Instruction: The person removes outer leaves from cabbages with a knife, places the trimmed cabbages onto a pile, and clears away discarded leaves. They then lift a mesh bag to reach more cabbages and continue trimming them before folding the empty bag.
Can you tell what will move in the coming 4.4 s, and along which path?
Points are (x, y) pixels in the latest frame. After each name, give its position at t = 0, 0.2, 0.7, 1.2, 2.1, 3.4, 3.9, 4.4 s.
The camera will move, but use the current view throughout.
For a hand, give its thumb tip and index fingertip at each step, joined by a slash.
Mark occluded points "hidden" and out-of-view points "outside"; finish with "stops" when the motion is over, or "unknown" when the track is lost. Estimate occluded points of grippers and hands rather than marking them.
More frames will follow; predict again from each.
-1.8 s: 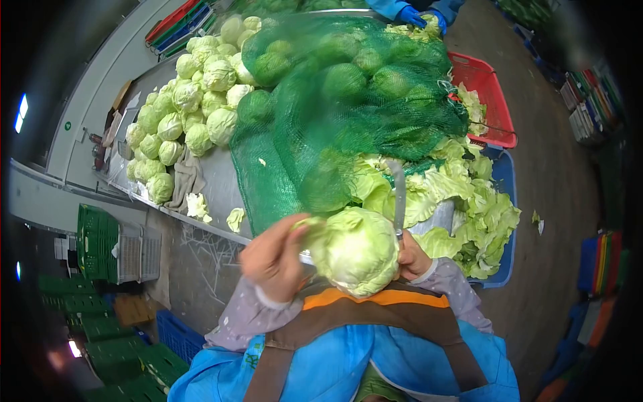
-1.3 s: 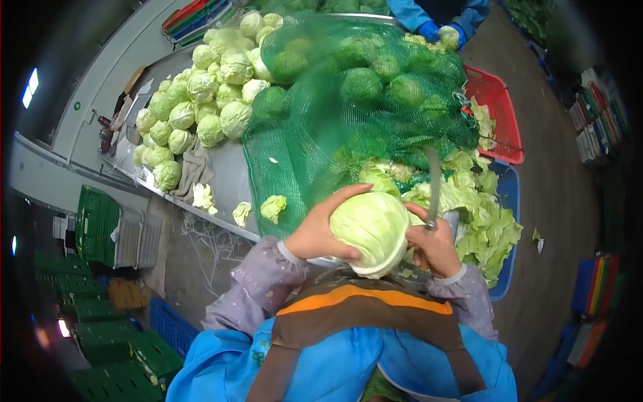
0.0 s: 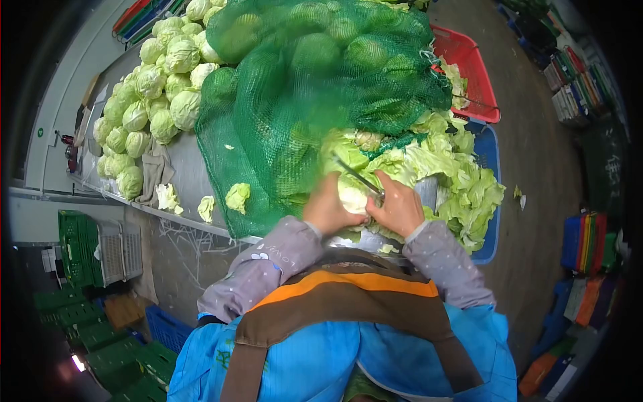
curved knife: (359, 178) (366, 168) (344, 209) (355, 205) (458, 107) (346, 176) (294, 193) (378, 171)
pale green cabbage: (353, 196) (363, 207) (330, 220) (326, 214) (331, 238) (139, 154) (114, 79) hidden
left hand: (363, 220)/(337, 174) (362, 232)/(351, 180) (344, 222)/(300, 196) (343, 221)/(314, 199) (322, 281)/(319, 227) (122, 154)/(138, 154) (120, 79)/(105, 84) (191, 113)/(183, 73)
right hand: (371, 199)/(378, 176) (386, 189)/(388, 179) (358, 227)/(359, 208) (370, 229)/(372, 213) (398, 157)/(402, 145) (329, 215)/(334, 214) (285, 224)/(293, 221) (341, 186)/(346, 184)

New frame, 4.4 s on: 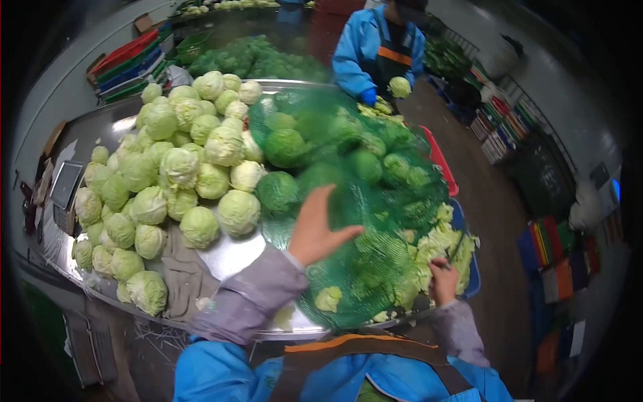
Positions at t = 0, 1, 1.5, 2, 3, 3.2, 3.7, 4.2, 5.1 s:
curved knife: (454, 251) (473, 230) (433, 236) (442, 235) (434, 280) (427, 277) (420, 275) (438, 256) (428, 254)
large green cabbage: hidden hidden (369, 182) (425, 240) (418, 278) (418, 276) (419, 276) (424, 279) (424, 273)
green mesh bag: (347, 226) (331, 198) (327, 176) (312, 194) stops
left hand: (355, 229)/(333, 186) (370, 221)/(369, 208) (367, 180)/(353, 175) (423, 237)/(407, 212) (427, 294)/(404, 272) (426, 293)/(405, 270) (426, 293)/(405, 271) (432, 281)/(405, 271) (432, 284)/(406, 263)
right hand: (431, 267)/(432, 264) (462, 238)/(459, 235) (427, 248)/(424, 249) (435, 249)/(431, 247) (440, 288)/(438, 282) (433, 287)/(432, 282) (428, 285)/(426, 281) (435, 280)/(431, 270) (430, 260)/(429, 256)

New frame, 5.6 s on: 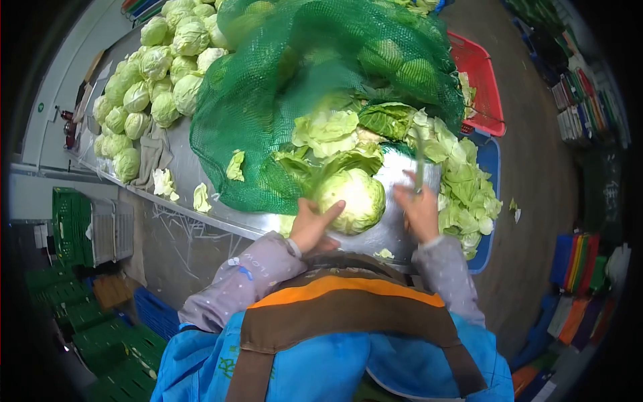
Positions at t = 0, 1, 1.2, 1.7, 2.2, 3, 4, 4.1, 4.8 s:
curved knife: (419, 164) (375, 193) (362, 170) (414, 150) (375, 159) (381, 174) (391, 187) (376, 157) (397, 199)
large green cabbage: (351, 201) (350, 200) (353, 208) (323, 190) (357, 203) (366, 206) (364, 203) (364, 207) (362, 196)
left hand: (344, 209)/(319, 209) (361, 223)/(332, 170) (360, 232)/(338, 178) (314, 189)/(290, 192) (354, 226)/(341, 185) (370, 233)/(346, 175) (372, 229)/(345, 175) (370, 234)/(349, 177) (365, 205)/(332, 188)
right hand: (390, 190)/(401, 173) (375, 202)/(382, 192) (375, 198)/(379, 184) (378, 183)/(393, 161) (369, 207)/(365, 176) (393, 199)/(395, 187) (379, 199)/(393, 170) (383, 189)/(393, 162) (383, 210)/(403, 179)

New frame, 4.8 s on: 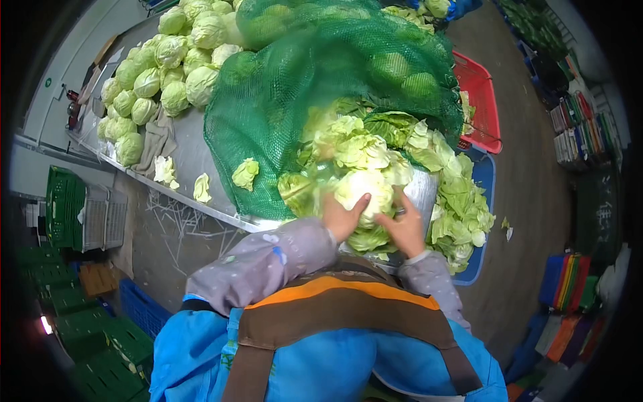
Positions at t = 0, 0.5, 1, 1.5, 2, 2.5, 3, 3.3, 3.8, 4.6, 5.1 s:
curved knife: (397, 201) (401, 196) (401, 185) (410, 157) (402, 193) (406, 180) (377, 200) (388, 192) (380, 196) (351, 194) (382, 178)
large green cabbage: (363, 196) (382, 198) (379, 196) (349, 218) (368, 215) (365, 214) (370, 208) (372, 208) (337, 214) (345, 206) (322, 178)
left hand: (366, 205)/(335, 187) (376, 227)/(382, 170) (379, 223)/(372, 168) (341, 245)/(337, 191) (361, 221)/(342, 202) (333, 205)/(327, 166) (377, 229)/(360, 184) (375, 234)/(361, 184) (345, 232)/(320, 194) (341, 234)/(339, 186) (304, 199)/(304, 150)
right hand: (382, 210)/(403, 182) (397, 216)/(417, 194) (395, 197)/(405, 192) (401, 168)/(417, 166) (373, 228)/(390, 198) (381, 216)/(388, 198) (390, 218)/(397, 204) (390, 211)/(398, 199) (385, 220)/(392, 202) (365, 230)/(380, 204) (359, 199)/(370, 151)

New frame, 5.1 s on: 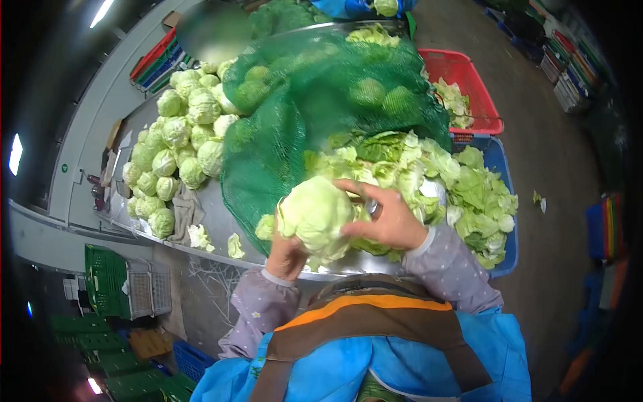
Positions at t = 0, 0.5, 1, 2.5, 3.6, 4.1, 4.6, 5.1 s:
curved knife: (364, 202) (317, 205) (428, 165) (226, 151) hidden hidden hidden (429, 190)
large green cabbage: (316, 216) (299, 206) (298, 196) (216, 191) hidden hidden hidden hidden
green mesh bag: (306, 123) (306, 123) (306, 123) (306, 123) (306, 123) (305, 150) (312, 135) (327, 114)
heap of loose cabbage leaves: (380, 173) (380, 173) (380, 173) (380, 173) (372, 194) (472, 190) (480, 206) (480, 206)
left hand: (305, 236)/(302, 196) (259, 211)/(296, 182) (272, 203)/(317, 192) (193, 206)/(217, 194) (279, 227)/(278, 204) (267, 205)/(262, 186) (345, 145)/(343, 136) (381, 104)/(351, 79)
right hand: (347, 225)/(349, 183) (324, 230)/(335, 194) (363, 234)/(348, 192) (219, 184)/(226, 172) (310, 234)/(312, 220) (463, 229)/(465, 214) (386, 209)/(382, 200) (421, 192)/(421, 193)

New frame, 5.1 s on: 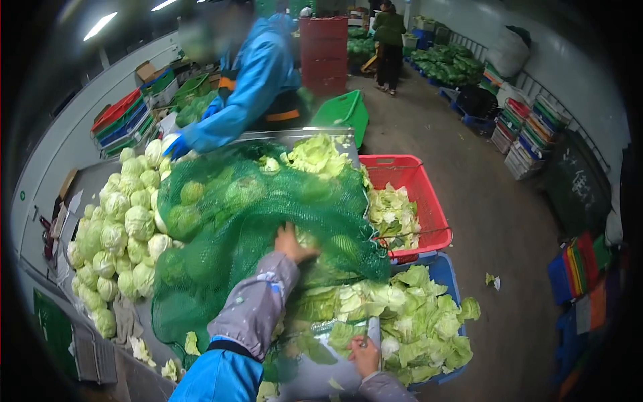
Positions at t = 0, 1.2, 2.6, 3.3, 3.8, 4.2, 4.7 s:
curved knife: (365, 337) (318, 379) (298, 361) (305, 364) (294, 378) (311, 380) (281, 391)
small green cabbage: (305, 244) (296, 377) (289, 389) (296, 386) (292, 386) (290, 387) (267, 396)
green mesh bag: (261, 246) (233, 293) stops
left hand: (316, 252)/(286, 220) (303, 394)/(279, 362) (306, 398)/(276, 363) outside/(285, 370) outside/(278, 371) outside/(276, 375) outside/(248, 381)
right hand: (355, 340)/(356, 339) (333, 399)/(332, 391) (294, 376)/(300, 365) (303, 387)/(305, 372) (307, 394)/(310, 374) (311, 385)/(314, 380) (291, 401)/(294, 395)

